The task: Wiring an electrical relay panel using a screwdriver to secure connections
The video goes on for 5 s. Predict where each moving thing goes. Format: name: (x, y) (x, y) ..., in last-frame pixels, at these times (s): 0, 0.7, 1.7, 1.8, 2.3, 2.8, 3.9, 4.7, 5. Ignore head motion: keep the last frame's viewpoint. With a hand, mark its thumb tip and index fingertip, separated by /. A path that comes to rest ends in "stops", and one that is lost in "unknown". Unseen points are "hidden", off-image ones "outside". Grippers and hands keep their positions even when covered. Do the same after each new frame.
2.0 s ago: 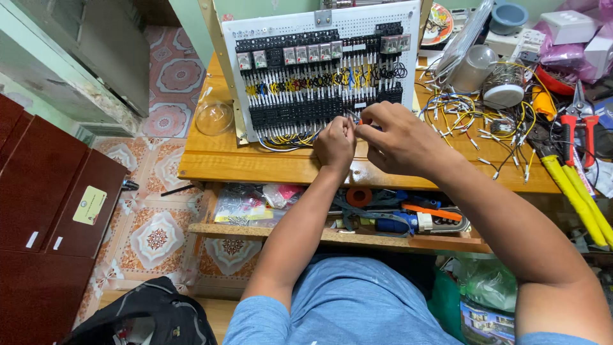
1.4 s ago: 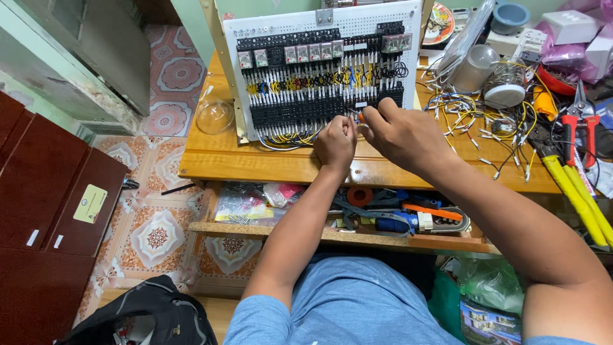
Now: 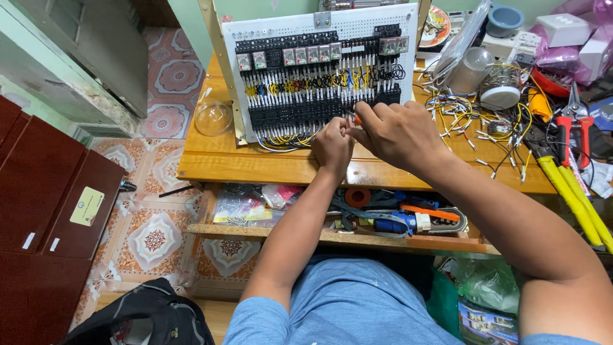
orange and blue screwdriver: (358, 120) (355, 120) (353, 119) (356, 120) (359, 118) (358, 119) (401, 121) (389, 118) (388, 116)
left hand: (348, 121)/(347, 131) (348, 121)/(347, 131) (347, 120)/(346, 129) (347, 122)/(347, 130) (348, 122)/(347, 130) (347, 122)/(347, 130) (364, 136)/(360, 132) (367, 125)/(362, 129) (366, 127)/(363, 129)
right hand: (355, 128)/(362, 110) (360, 131)/(355, 110) (356, 128)/(356, 114) (355, 125)/(360, 111) (357, 124)/(361, 107) (358, 124)/(362, 113) (398, 120)/(406, 120) (388, 122)/(396, 112) (383, 115)/(391, 111)

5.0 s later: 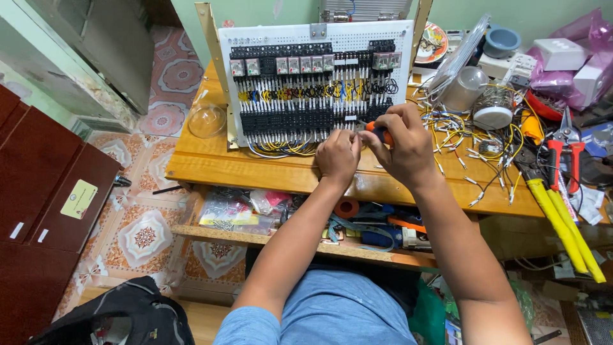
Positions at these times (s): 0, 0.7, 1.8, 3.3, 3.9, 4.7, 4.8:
orange and blue screwdriver: (374, 128) (376, 126) (380, 125) (380, 124) (383, 126) stops
right hand: (369, 127)/(377, 124) (377, 123)/(378, 121) (379, 124)/(380, 126) (400, 130)/(382, 121) (392, 139)/(400, 117) (395, 136)/(398, 120) (404, 132)/(404, 120)

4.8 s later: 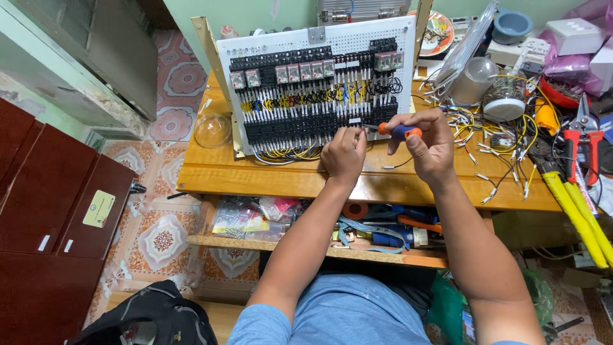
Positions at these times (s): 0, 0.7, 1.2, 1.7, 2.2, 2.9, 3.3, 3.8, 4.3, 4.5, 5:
orange and blue screwdriver: (391, 129) (386, 132) (383, 142) (385, 136) (382, 136) (384, 139) (383, 138) (381, 142) (539, 128) (546, 115) (500, 167)
right hand: (409, 137)/(409, 123) (399, 144)/(402, 130) (387, 155)/(385, 141) (398, 144)/(376, 136) (387, 151)/(385, 133) (386, 152)/(380, 133) (386, 152)/(379, 135) (383, 155)/(378, 140) (577, 124)/(556, 98) (532, 112)/(540, 117) (495, 180)/(488, 166)

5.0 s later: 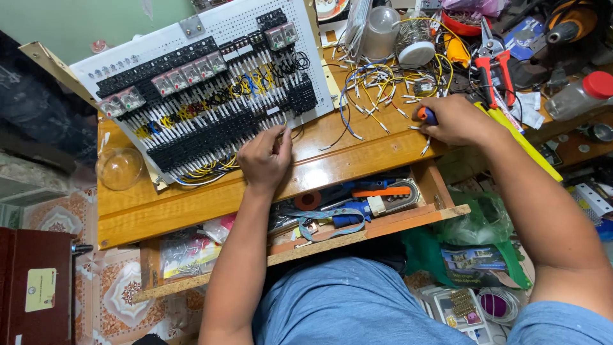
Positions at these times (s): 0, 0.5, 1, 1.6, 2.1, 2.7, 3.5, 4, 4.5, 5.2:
orange and blue screwdriver: (427, 116) (425, 96) (380, 107) (334, 136) stops
short black wire with white ends: (423, 132) hidden hidden (301, 138) (304, 141) (303, 142) (309, 144) (312, 149) stops
short yellow wire with white ends: (286, 121) (279, 124) (271, 130) stops
left hand: (288, 130)/(285, 130) (290, 134)/(288, 132) (301, 142)/(299, 135) (296, 130)/(292, 121) (297, 136)/(298, 127) (296, 136)/(294, 123) (299, 138)/(300, 138) (307, 149)/(307, 148) stops
right hand: (427, 129)/(417, 118) (425, 107)/(422, 101) (353, 116)/(355, 113) (311, 136)/(309, 129) (310, 136)/(310, 129) (312, 134)/(312, 129) (313, 125)/(313, 118) (307, 136)/(308, 127) (307, 135)/(311, 126) (308, 132)/(314, 124)

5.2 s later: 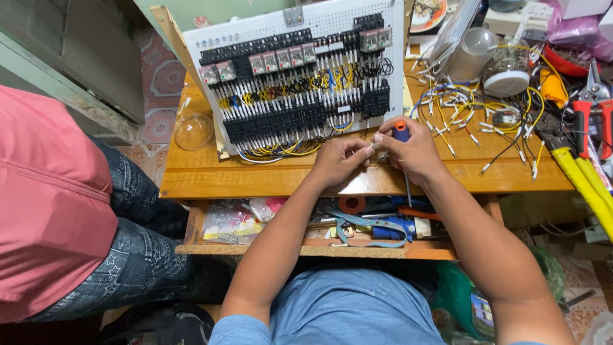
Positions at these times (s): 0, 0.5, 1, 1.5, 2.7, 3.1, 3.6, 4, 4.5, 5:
orange and blue screwdriver: (402, 146) (403, 141) (407, 141) (413, 153) (374, 129) (361, 122) (367, 121) stops
short black wire with white ends: (377, 156) (377, 156) (375, 147) (366, 135) hidden hidden hidden hidden hidden hidden
left hand: (369, 150)/(373, 151) (370, 150)/(371, 147) (365, 145)/(366, 144) (355, 134)/(357, 138) (353, 129)/(357, 133) stops
right hand: (374, 137)/(382, 131) (375, 134)/(383, 128) (378, 130)/(385, 125) (404, 124)/(397, 120) (370, 139)/(376, 133) (365, 126)/(366, 124) (369, 132)/(370, 131) (377, 129)/(369, 126) (374, 131)/(372, 130) (369, 134)/(371, 132)

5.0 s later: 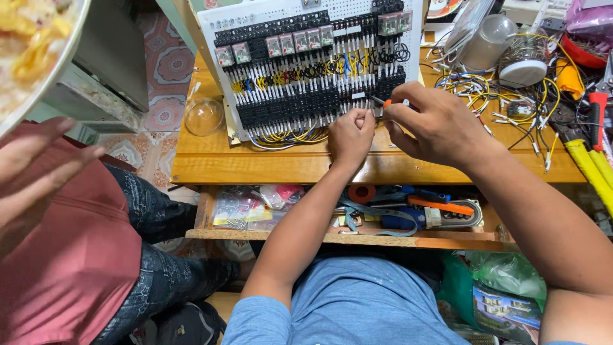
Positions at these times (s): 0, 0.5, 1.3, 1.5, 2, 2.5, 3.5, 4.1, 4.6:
right hand: (388, 118)/(391, 116) (389, 118)/(390, 111) (397, 124)/(386, 115) (393, 118)/(391, 116) (396, 122)/(388, 115) (402, 125)/(393, 122) (392, 118)/(394, 105) (383, 115)/(391, 89) (388, 113)/(388, 97)

